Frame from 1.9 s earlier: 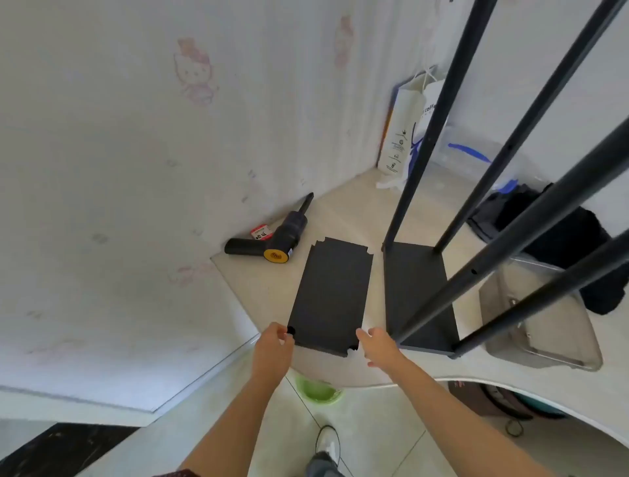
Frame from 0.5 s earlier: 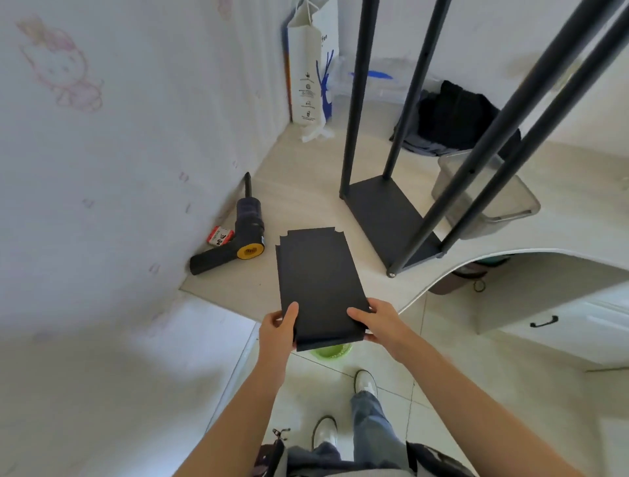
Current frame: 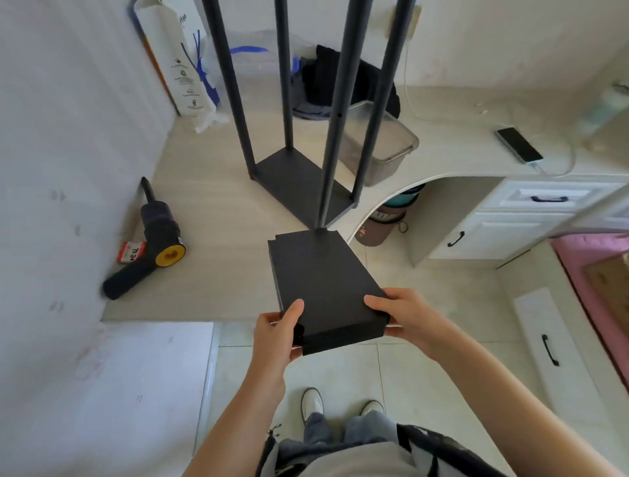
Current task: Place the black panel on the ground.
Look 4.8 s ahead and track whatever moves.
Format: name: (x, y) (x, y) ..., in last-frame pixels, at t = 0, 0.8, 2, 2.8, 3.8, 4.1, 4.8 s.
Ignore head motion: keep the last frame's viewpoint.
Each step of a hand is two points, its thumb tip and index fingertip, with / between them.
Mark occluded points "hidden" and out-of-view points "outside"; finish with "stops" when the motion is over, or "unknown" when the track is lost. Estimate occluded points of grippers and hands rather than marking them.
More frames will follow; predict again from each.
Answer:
black notched panel: (326, 287) (613, 353) outside (503, 405) (488, 396) stops
black notched panel: (326, 293) (611, 359) outside (502, 405) (487, 397) stops
left hand: (299, 302)/(291, 313) (552, 346)/(529, 353) outside/(621, 418) (474, 408)/(472, 396) (461, 397)/(457, 387) (492, 393)/(498, 394) (590, 364)/(609, 362)
right hand: (363, 300)/(358, 303) outside outside (496, 442)/(497, 431) (492, 434)/(493, 432) (522, 418)/(519, 416) (605, 366)/(596, 354)

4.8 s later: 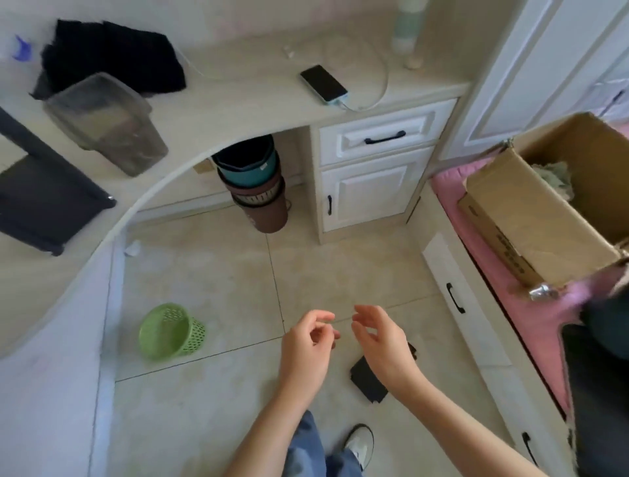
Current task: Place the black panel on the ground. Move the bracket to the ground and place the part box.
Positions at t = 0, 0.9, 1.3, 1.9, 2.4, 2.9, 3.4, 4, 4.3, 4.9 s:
black four-post bracket: (44, 192) (44, 192) (44, 192) outside outside outside outside (283, 305) (414, 353) (526, 426)
left hand: (325, 327)/(337, 320) outside outside outside outside outside outside (209, 113)/(193, 154) (441, 222)/(422, 240) outside/(610, 363)
right hand: (355, 321)/(355, 307) outside outside outside outside outside outside (320, 93)/(323, 134) (556, 278)/(559, 314) outside

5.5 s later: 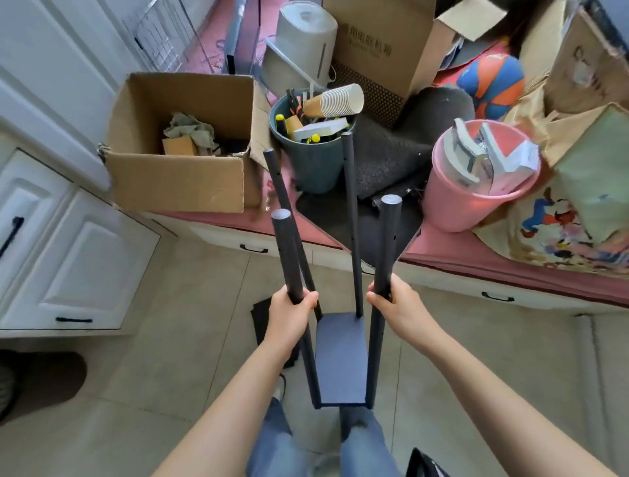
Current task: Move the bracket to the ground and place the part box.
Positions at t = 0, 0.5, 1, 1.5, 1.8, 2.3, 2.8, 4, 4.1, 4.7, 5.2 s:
black four-post bracket: (339, 320) (354, 317) (332, 311) (335, 320) stops
left hand: (315, 294)/(311, 301) (337, 319)/(339, 312) (317, 342)/(324, 337) (326, 351)/(330, 342) (334, 365)/(337, 353) (330, 394)/(331, 374) (310, 391)/(313, 379) outside outside outside outside
right hand: (368, 290)/(371, 291) (386, 310)/(382, 299) (372, 332)/(363, 329) (374, 341)/(367, 336) (380, 351)/(370, 345) (378, 377)/(369, 366) (335, 358)/(326, 358) outside outside outside outside

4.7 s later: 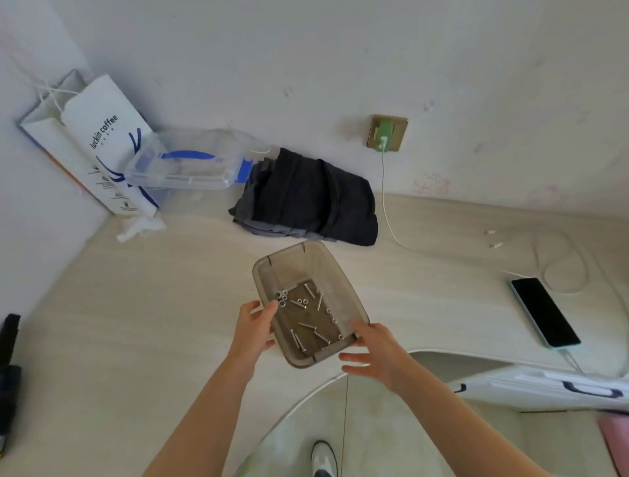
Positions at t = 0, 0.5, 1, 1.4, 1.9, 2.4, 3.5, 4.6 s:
translucent plastic parts box: (310, 303) (309, 300) (327, 357) outside outside hidden hidden outside
left hand: (275, 302)/(263, 304) (281, 321)/(285, 304) (294, 371)/(301, 350) outside outside outside unknown
right hand: (349, 321)/(350, 333) (343, 331)/(347, 329) (364, 397)/(373, 388) outside outside unknown

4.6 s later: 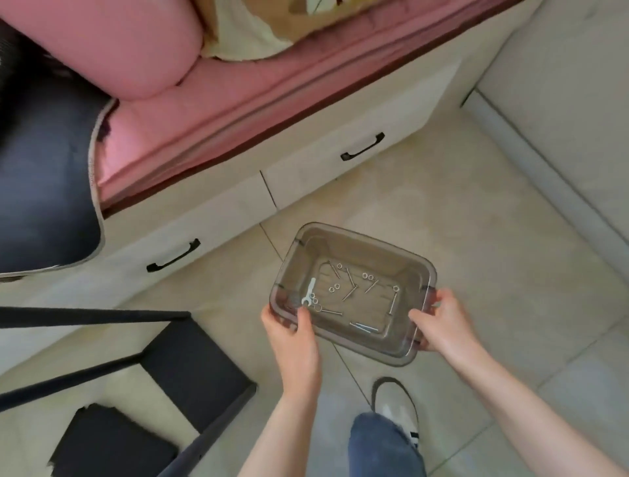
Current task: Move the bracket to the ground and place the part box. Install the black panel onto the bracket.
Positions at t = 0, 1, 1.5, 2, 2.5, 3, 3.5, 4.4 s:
black four-post bracket: (162, 374) (162, 374) (162, 374) (162, 374) (162, 374) (159, 376) (205, 389) (188, 367)
translucent plastic parts box: (354, 293) (308, 319) (308, 328) (332, 317) stops
left hand: (300, 307)/(284, 295) (299, 348)/(272, 326) (286, 367)/(275, 352) (281, 405)/(271, 379) outside/(204, 476) outside outside/(186, 453) outside
right hand: (409, 316)/(420, 302) (349, 327)/(359, 318) (345, 348)/(346, 343) (361, 346)/(362, 347) (308, 395)/(309, 365) outside/(203, 460) outside (252, 402)/(255, 392)

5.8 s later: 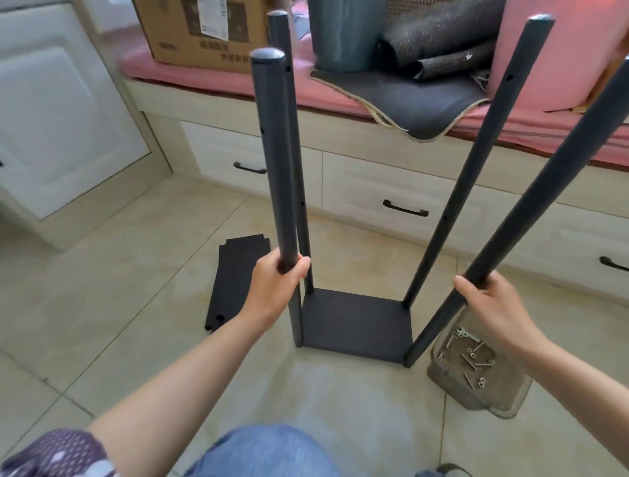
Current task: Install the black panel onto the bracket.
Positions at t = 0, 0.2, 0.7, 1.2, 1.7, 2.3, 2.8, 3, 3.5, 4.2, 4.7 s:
black notched panel: (237, 280) (237, 280) (237, 280) (239, 278) (245, 278) (233, 287) (204, 285) (191, 274) (169, 160) outside (398, 49)
left hand: (305, 260)/(301, 268) (283, 284)/(286, 271) (210, 333)/(213, 326) (220, 319)/(216, 312) (222, 315)/(213, 312) (209, 306)/(216, 311) (135, 279)/(156, 280) (109, 274)/(132, 271) outside/(38, 159) outside outside/(257, 4)
right hand: (451, 275)/(455, 279) (436, 330)/(441, 335) (281, 344)/(280, 347) (250, 323)/(259, 326) (259, 312)/(265, 324) (236, 300)/(237, 294) (227, 293)/(226, 281) (221, 274)/(212, 256) (255, 122)/(222, 17) outside outside/(568, 6)

